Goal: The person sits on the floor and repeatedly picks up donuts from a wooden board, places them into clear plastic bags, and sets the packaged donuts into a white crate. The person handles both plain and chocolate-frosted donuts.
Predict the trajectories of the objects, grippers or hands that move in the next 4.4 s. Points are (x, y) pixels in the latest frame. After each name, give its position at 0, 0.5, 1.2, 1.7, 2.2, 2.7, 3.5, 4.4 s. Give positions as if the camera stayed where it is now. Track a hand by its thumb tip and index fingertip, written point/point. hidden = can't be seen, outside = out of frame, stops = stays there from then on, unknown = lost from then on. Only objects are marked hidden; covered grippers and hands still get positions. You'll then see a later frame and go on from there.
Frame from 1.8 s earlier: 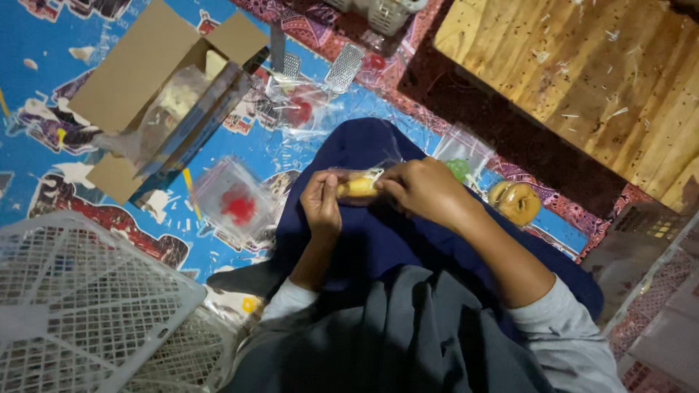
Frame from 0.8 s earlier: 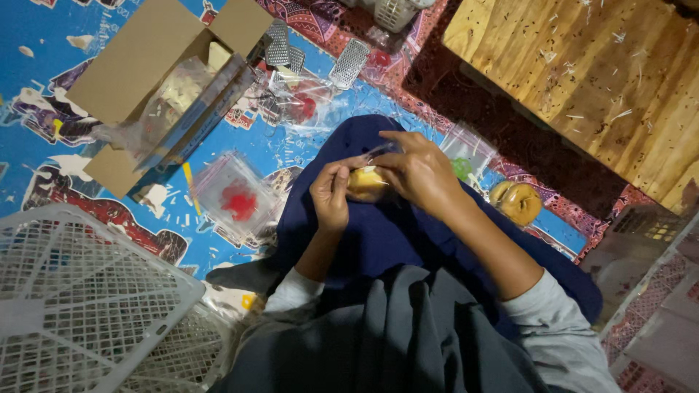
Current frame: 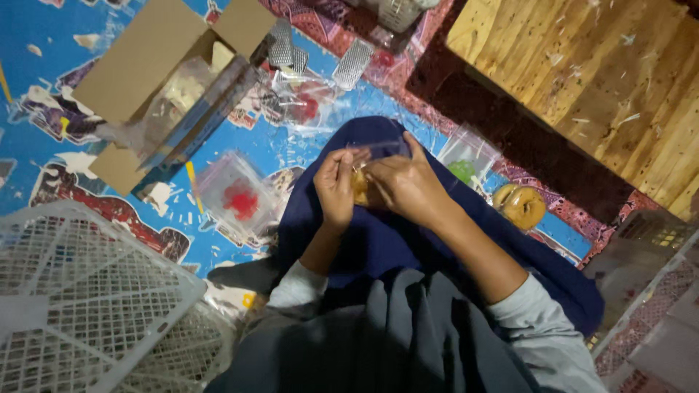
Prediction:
frosted donut in clear bag: (366, 184) (379, 185) (353, 197) (374, 228) (389, 189) (484, 201) (497, 197) (660, 336)
packaged golden donut: (524, 207) (524, 207) (524, 207) (524, 207) (524, 207) (524, 207) hidden (644, 342)
packaged golden donut: (503, 200) (503, 200) (503, 200) (503, 200) (503, 200) (503, 200) hidden (620, 344)
left hand: (348, 154)/(357, 151) (360, 167)/(364, 158) (324, 161)/(333, 149) (348, 189)/(353, 194) (354, 193)/(352, 203) (460, 194)/(456, 194) (493, 188)/(484, 187) (541, 252)/(535, 240)
right hand: (381, 171)/(375, 162) (385, 155)/(378, 126) (387, 176)/(372, 167) (393, 183)/(383, 190) (408, 185)/(411, 196) (489, 191)/(476, 189) (512, 191)/(510, 188) (648, 346)/(647, 341)

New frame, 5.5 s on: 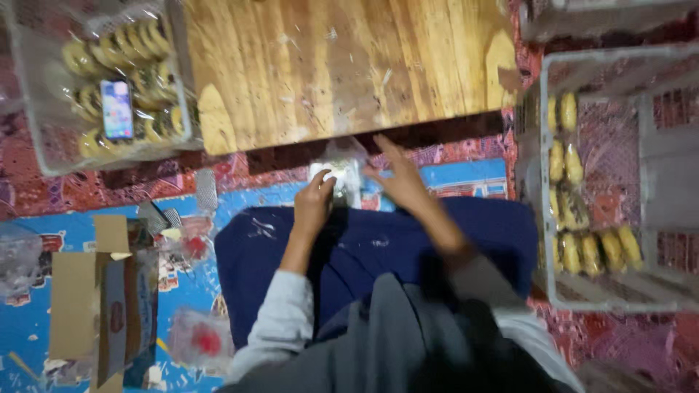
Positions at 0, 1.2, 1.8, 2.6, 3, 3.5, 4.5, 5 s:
chocolate sprinkle and cream donut: hidden outside outside (200, 56) (235, 104) (229, 176) (212, 286) (239, 273)
clear bag with green print: (343, 175) (253, 135) (175, 99) (177, 84) (243, 101) (243, 170) (221, 274) (246, 270)
left hand: (330, 189)/(333, 179) (255, 147)/(234, 130) (165, 103)/(172, 94) (165, 98)/(185, 67) (253, 109)/(274, 79) (301, 216)/(283, 198) (224, 282)/(226, 268) (224, 270)/(233, 267)
right hand: (379, 177)/(386, 151) (279, 160)/(266, 132) outside (254, 98)/(249, 32) (266, 129)/(272, 73) (281, 189)/(276, 136) (277, 261)/(266, 234) (254, 237)/(256, 244)

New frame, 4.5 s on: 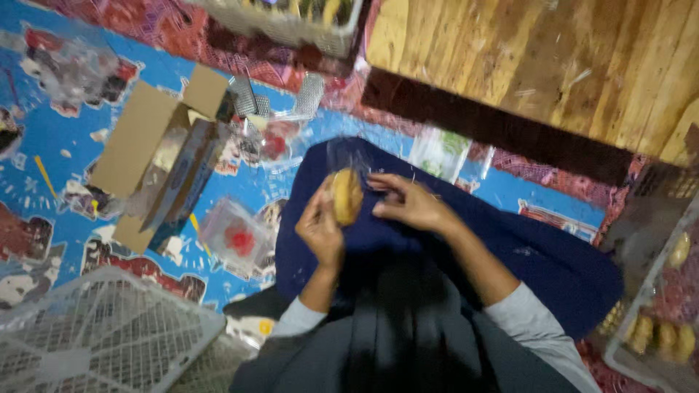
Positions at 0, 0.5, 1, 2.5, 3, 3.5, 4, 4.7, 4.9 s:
chocolate sprinkle and cream donut: (346, 195) (358, 196) (400, 183) (510, 196) stops
chocolate sprinkle and cream donut: outside outside outside outside outside outside outside (451, 27) (433, 50)
clear bag with green print: (346, 188) (357, 196) (396, 183) (510, 196) stops
clear bag with green print: hidden hidden hidden (438, 176) (436, 160) (448, 147) (416, 45) (388, 24) (421, 49)
left hand: (331, 196)/(335, 184) (319, 185)/(325, 186) (378, 191)/(373, 198) (436, 167)/(439, 165) (431, 146)/(431, 130) (441, 133)/(445, 123) (404, 34)/(407, 27) (356, 20)/outside (386, 35)/(412, 4)
right hand: (381, 202)/(376, 171) (376, 168)/(367, 176) (412, 182)/(408, 182) (460, 160)/(472, 149) (446, 158)/(453, 156) (464, 152)/(466, 131) (491, 16)/outside (447, 65)/(474, 0) (428, 81)/(464, 15)

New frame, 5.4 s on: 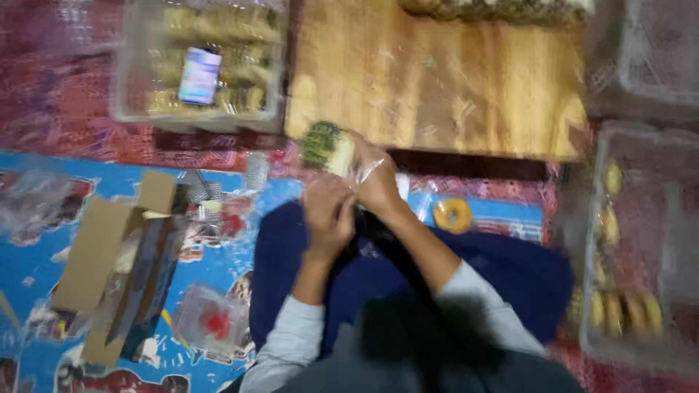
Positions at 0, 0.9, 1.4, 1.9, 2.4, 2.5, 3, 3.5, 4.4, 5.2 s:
chocolate sprinkle and cream donut: (330, 150) (308, 258) (312, 268) (303, 251) (312, 263) (313, 265) (311, 269) (311, 260) (468, 223) (468, 223)
clear bag with green print: (330, 152) (308, 255) (312, 265) (303, 251) (312, 261) (313, 263) (310, 265) (311, 260) (468, 223) (468, 223)
clear bag with green print: hidden hidden hidden hidden hidden hidden hidden hidden (415, 193) (361, 172)
left hand: (356, 198)/(346, 187) (282, 257)/(284, 249) (271, 249)/(288, 241) (275, 262)/(281, 269) (278, 252)/(287, 257) (279, 252)/(289, 256) (274, 250)/(285, 255) (293, 272)/(296, 279) (419, 186)/(419, 184) (348, 174)/(337, 154)
right hand: (342, 175)/(349, 136) (322, 220)/(315, 202) (323, 244)/(315, 239) (324, 236)/(332, 242) (325, 274)/(310, 253) (324, 273)/(310, 253) (328, 256)/(325, 252) (334, 251)/(342, 252) (441, 201)/(455, 183) (355, 188)/(350, 163)

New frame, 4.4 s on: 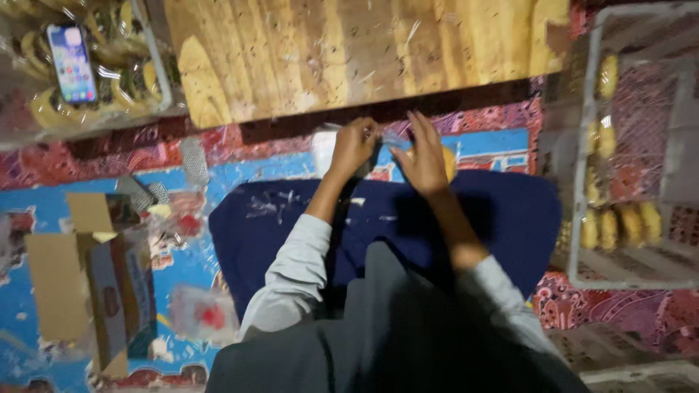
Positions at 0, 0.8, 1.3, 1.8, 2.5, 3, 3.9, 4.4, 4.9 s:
chocolate sprinkle and cream donut: hidden hidden outside (129, 51) (147, 205) (179, 328) (202, 306) (235, 296) (225, 272)
clear bag with green print: (371, 144) (244, 175) (157, 72) (153, 71) (150, 213) (178, 319) (199, 301) (233, 293) (225, 272)
left hand: (374, 134)/(374, 132) (272, 158)/(251, 136) (168, 88)/(185, 73) (174, 91)/(185, 59) (295, 191)/(275, 179) (226, 259)/(228, 248) (237, 258)/(239, 249) (224, 259)/(230, 241) (247, 262)/(250, 275)
right hand: (400, 149)/(412, 124) (283, 176)/(267, 148) outside (275, 103)/(265, 44) (275, 154)/(267, 100) (236, 267)/(237, 259) (270, 203)/(254, 185) (280, 226)/(266, 226) (283, 226)/(289, 230)

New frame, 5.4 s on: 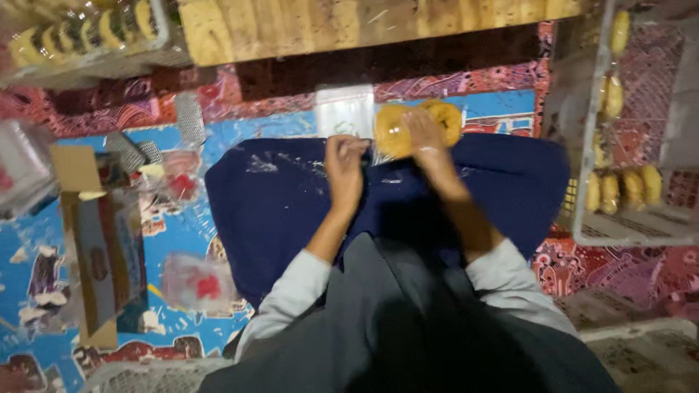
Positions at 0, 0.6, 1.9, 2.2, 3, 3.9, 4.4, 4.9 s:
chocolate sprinkle and cream donut: (442, 122) hidden (625, 138) (629, 141) (641, 148) stops
chocolate sprinkle and cream donut: (395, 130) (425, 114) (611, 144) (614, 145) (623, 148) stops
chocolate sprinkle and cream donut: hidden hidden hidden hidden hidden outside outside (279, 25)
clear bag with green print: (442, 122) hidden (625, 138) (629, 141) (641, 148) stops
clear bag with green print: (395, 130) (425, 114) (611, 144) (614, 145) (623, 148) stops
clear bag with green print: hidden (341, 118) (341, 118) (345, 115) (358, 103) outside outside (292, 37)
left hand: (361, 145)/(356, 144) (404, 116)/(399, 130) (330, 114)/(331, 104) (340, 113)/(338, 110) (336, 82)/(326, 62) outside outside (333, 84)/(324, 68)
right hand: (409, 123)/(407, 121) (427, 98)/(432, 81) (612, 136)/(652, 117) (605, 137)/(626, 118) (383, 101)/(379, 77) outside (302, 19)/outside (297, 67)/outside

